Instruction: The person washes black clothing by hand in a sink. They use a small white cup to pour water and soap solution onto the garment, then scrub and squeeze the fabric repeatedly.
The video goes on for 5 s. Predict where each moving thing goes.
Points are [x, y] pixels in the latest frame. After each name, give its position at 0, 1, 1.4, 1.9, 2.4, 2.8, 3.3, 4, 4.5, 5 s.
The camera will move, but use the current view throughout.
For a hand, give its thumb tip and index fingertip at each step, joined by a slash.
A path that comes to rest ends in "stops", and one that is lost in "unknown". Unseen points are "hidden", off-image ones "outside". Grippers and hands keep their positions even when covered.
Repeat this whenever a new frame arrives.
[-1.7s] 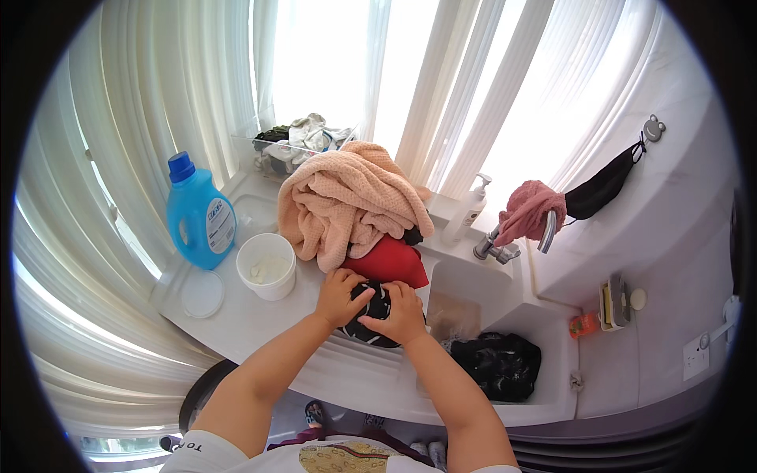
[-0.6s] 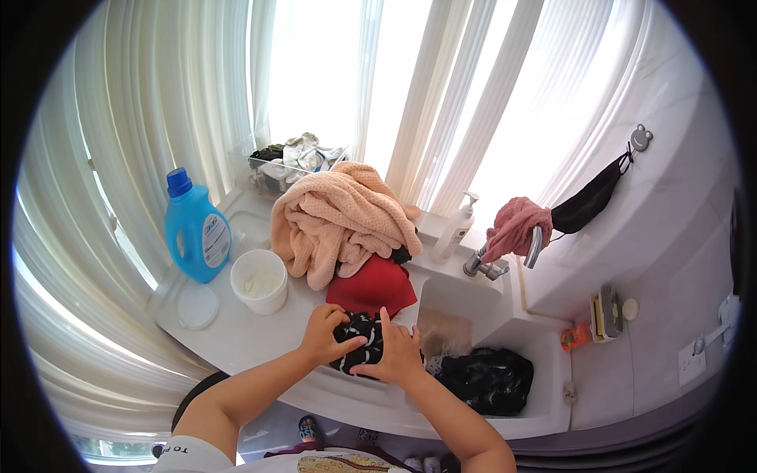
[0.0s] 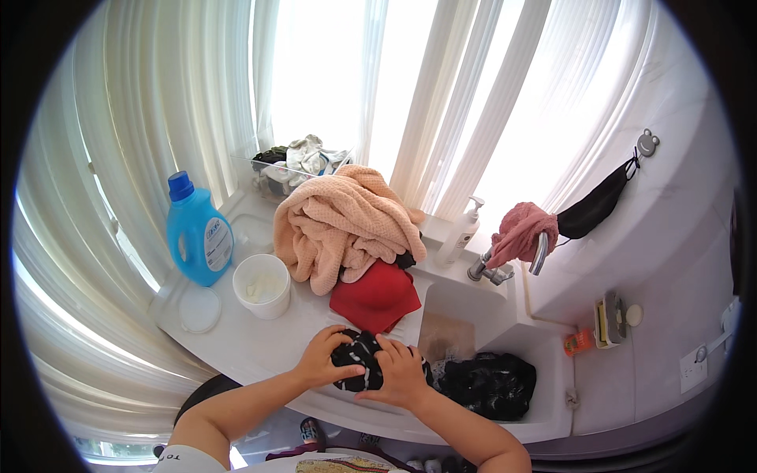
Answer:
black garment with white stripes: [361, 361] [359, 349] [369, 335] [368, 342] [372, 345] [364, 370] [360, 372] [358, 347] [360, 362] [359, 373]
left hand: [363, 369]/[350, 343] [354, 345]/[349, 318] [361, 322]/[347, 312] [367, 337]/[349, 313] [366, 334]/[353, 323] [364, 383]/[343, 372] [359, 385]/[343, 373] [353, 339]/[339, 336] [363, 351]/[344, 341] [360, 375]/[347, 354]
right hand: [356, 391]/[378, 355] [356, 364]/[375, 323] [352, 349]/[374, 312] [355, 358]/[376, 320] [364, 362]/[375, 329] [358, 397]/[375, 375] [356, 401]/[370, 371] [348, 357]/[370, 322] [357, 364]/[381, 340] [360, 387]/[378, 360]

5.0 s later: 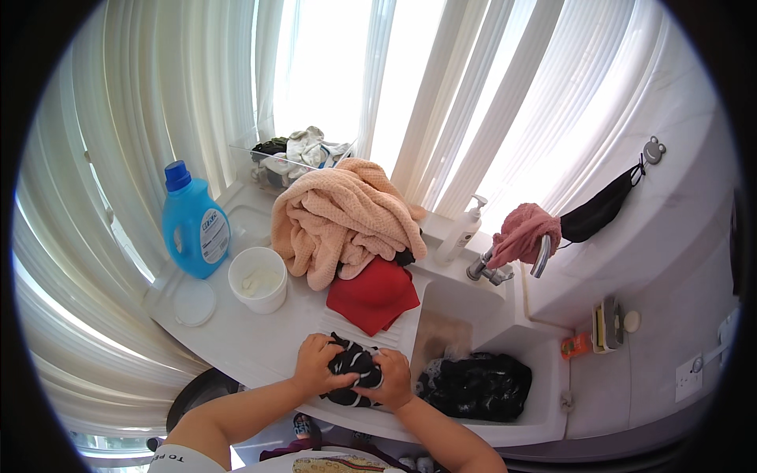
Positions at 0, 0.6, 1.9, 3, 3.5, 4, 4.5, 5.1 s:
black garment with white stripes: [354, 370] [354, 352] [355, 338] [352, 338] [446, 343] [431, 339] [422, 340] [465, 334]
left hand: [355, 372]/[342, 351] [354, 351]/[333, 338] [359, 327]/[340, 301] [353, 317]/[335, 308] [414, 314]/[422, 319] [424, 326]/[400, 329] [414, 329]/[395, 332] [437, 304]/[460, 321]
right hand: [354, 384]/[373, 357] [344, 375]/[361, 343] [351, 351]/[377, 310] [344, 364]/[370, 345] [476, 342]/[470, 351] [421, 350]/[435, 324] [414, 353]/[426, 330] [470, 341]/[474, 315]

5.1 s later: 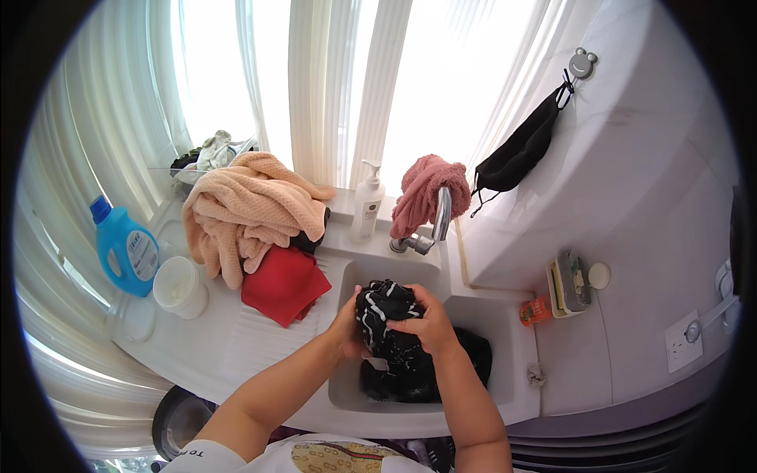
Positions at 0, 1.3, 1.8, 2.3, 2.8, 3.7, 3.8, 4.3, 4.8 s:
black garment with white stripes: [388, 316] [283, 349] [285, 342] [288, 345] [289, 354] [289, 346] [292, 363] [303, 335] [319, 340]
left hand: [355, 286]/[389, 301] [274, 359]/[271, 318] [282, 340]/[268, 319] [290, 349]/[275, 327] [287, 360]/[281, 337] [283, 326]/[280, 308] [291, 380]/[285, 344] [266, 298]/[267, 305] [288, 338]/[291, 337]
right hand: [386, 324]/[389, 294] [278, 372]/[295, 336] [277, 365]/[296, 328] [280, 372]/[287, 331] [283, 384]/[291, 341] [276, 355]/[293, 322] [283, 385]/[286, 351] [337, 350]/[345, 317] [362, 309]/[363, 296]

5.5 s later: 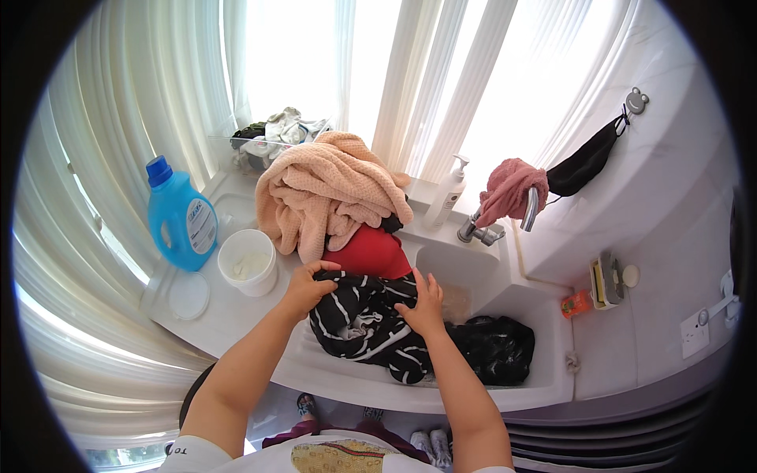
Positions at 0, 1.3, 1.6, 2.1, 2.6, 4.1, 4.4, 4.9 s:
black garment with white stripes: [364, 319] [361, 308] [366, 340] [369, 341] [369, 346] [440, 308] [435, 305] [428, 313]
left hand: [336, 288]/[340, 274] [351, 281]/[338, 268] [355, 339]/[341, 329] [356, 341]/[347, 333] [364, 357]/[352, 341] [419, 289]/[412, 292] [433, 319]/[433, 293] [424, 317]/[421, 309]
right hand: [401, 300]/[406, 280] [344, 307]/[365, 267] [350, 362]/[356, 328] [351, 365]/[367, 342] [355, 372]/[361, 332] [454, 320]/[466, 315] [431, 319]/[443, 298] [430, 319]/[437, 305]

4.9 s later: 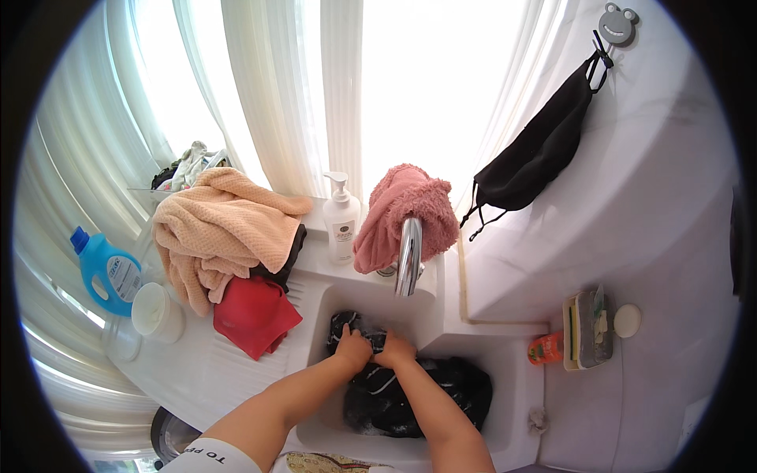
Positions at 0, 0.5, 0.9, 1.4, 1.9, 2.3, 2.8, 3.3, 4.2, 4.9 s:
black garment with white stripes: [369, 348] [363, 356] [321, 351] [246, 366] [248, 379] [258, 370] [261, 358] [256, 358] [251, 369] [263, 372]
left hand: [363, 353]/[362, 343] [353, 383]/[339, 333] [331, 383]/[294, 298] [224, 361]/[210, 326] [265, 406]/[270, 403] [243, 338]/[237, 319] [252, 332]/[244, 325] [244, 329]/[238, 319] [243, 366]/[239, 352] [244, 368]/[245, 343]
right hand: [367, 357]/[382, 337] [365, 362]/[374, 343] [304, 368]/[335, 331] [252, 387]/[270, 321] [237, 349]/[218, 341] [245, 347]/[261, 316] [253, 360]/[272, 337] [243, 351]/[258, 312] [238, 382]/[242, 351] [300, 358]/[319, 327]

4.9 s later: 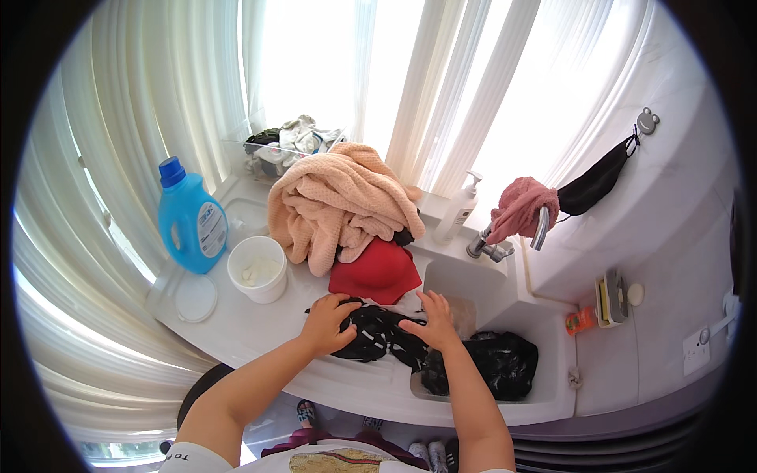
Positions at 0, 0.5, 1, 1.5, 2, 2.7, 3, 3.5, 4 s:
black garment with white stripes: [374, 332] [356, 323] [357, 344] [357, 339] [360, 342] [360, 328] [365, 341] [361, 347] [360, 348]
left hand: [353, 329]/[358, 305] [322, 319]/[319, 314] [374, 371]/[367, 349] [372, 360]/[372, 335] [373, 362]/[364, 346] [376, 289]/[360, 273] [366, 343]/[357, 333] [366, 366]/[354, 347] [360, 363]/[347, 352]
right hand: [402, 321]/[422, 295] [369, 315]/[405, 294] [373, 362]/[382, 346] [369, 356]/[387, 337] [376, 351]/[394, 344] [387, 294]/[395, 290] [366, 356]/[382, 354] [362, 374]/[380, 346] [360, 380]/[376, 352]

